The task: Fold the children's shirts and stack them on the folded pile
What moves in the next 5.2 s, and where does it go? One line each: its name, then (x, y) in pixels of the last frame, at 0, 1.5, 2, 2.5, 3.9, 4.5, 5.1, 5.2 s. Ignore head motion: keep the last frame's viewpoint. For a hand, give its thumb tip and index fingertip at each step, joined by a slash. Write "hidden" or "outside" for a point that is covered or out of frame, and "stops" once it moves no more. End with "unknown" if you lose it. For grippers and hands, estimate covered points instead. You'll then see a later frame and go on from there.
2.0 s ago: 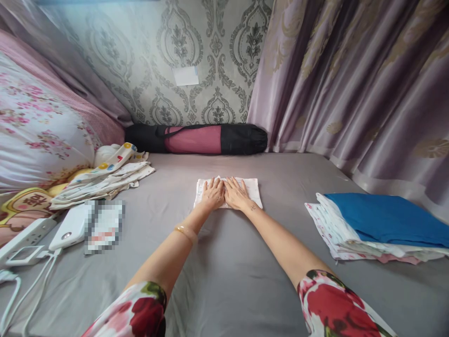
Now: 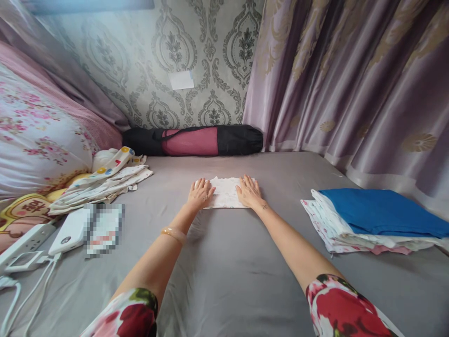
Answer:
left hand: (213, 189)/(209, 182) (222, 189)/(217, 183) (225, 190)/(223, 183) (219, 194)/(217, 187) (198, 198)/(199, 195) (197, 197)/(198, 195) stops
right hand: (238, 187)/(241, 179) (230, 187)/(232, 180) (228, 188)/(228, 180) (223, 191)/(223, 183) (209, 188)/(213, 180) (205, 187)/(211, 180) (200, 189)/(204, 182) (198, 190)/(201, 182)

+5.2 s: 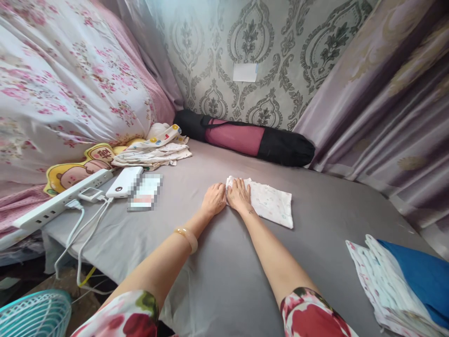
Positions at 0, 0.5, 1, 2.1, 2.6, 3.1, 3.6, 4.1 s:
right hand: (230, 186)/(234, 179) (226, 185)/(230, 178) (227, 185)/(229, 178) (243, 191)/(247, 183) (252, 191)/(256, 184) (255, 193)/(258, 186) (261, 195)/(265, 187) (267, 197)/(270, 189)

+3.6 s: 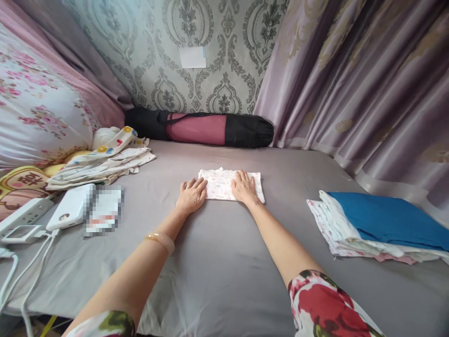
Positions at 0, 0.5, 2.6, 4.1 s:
white child's shirt with pink print: (230, 185) (230, 185) (231, 186) (235, 165)
right hand: (234, 180)/(237, 172) (239, 181)/(241, 173) (255, 180)/(252, 176) (266, 165)/(260, 162)

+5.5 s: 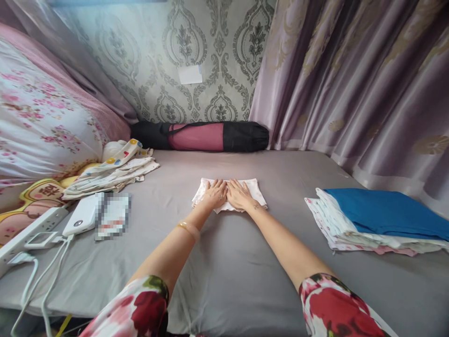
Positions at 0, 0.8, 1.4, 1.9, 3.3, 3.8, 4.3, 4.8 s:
left hand: (226, 190)/(227, 184) (216, 187)/(212, 182) (217, 187)/(215, 182) (219, 187)/(217, 182) (215, 195)/(216, 189) (201, 195)/(199, 189) (197, 194)/(197, 189) (193, 196)/(196, 190)
right hand: (228, 190)/(227, 183) (246, 188)/(250, 181) (242, 187)/(245, 180) (240, 187)/(242, 180) (224, 191)/(225, 183) (218, 188)/(220, 181) (215, 189)/(218, 181) (208, 190)/(211, 183)

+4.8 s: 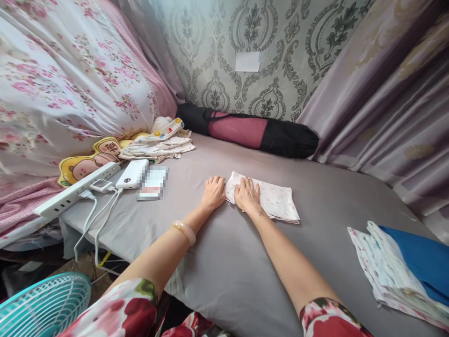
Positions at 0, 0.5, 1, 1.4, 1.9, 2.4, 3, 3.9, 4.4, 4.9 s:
left hand: (222, 187)/(226, 182) (220, 187)/(225, 181) (217, 183)/(222, 178) (223, 184)/(229, 179) (233, 190)/(238, 181) (238, 196)/(240, 186) stops
right hand: (238, 186)/(242, 179) (231, 181)/(233, 173) (224, 183)/(228, 176) (232, 181)/(234, 173) (240, 183)/(241, 175) (246, 186)/(248, 179) (255, 189)/(259, 182) (267, 202)/(267, 194) (272, 198)/(275, 190) (279, 195)/(282, 189)

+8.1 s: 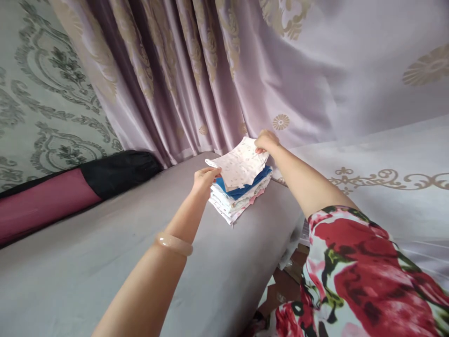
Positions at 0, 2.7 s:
left hand: (222, 169)/(220, 173) (82, 275)/(86, 266)
right hand: (256, 146)/(255, 149) (153, 229)/(154, 214)

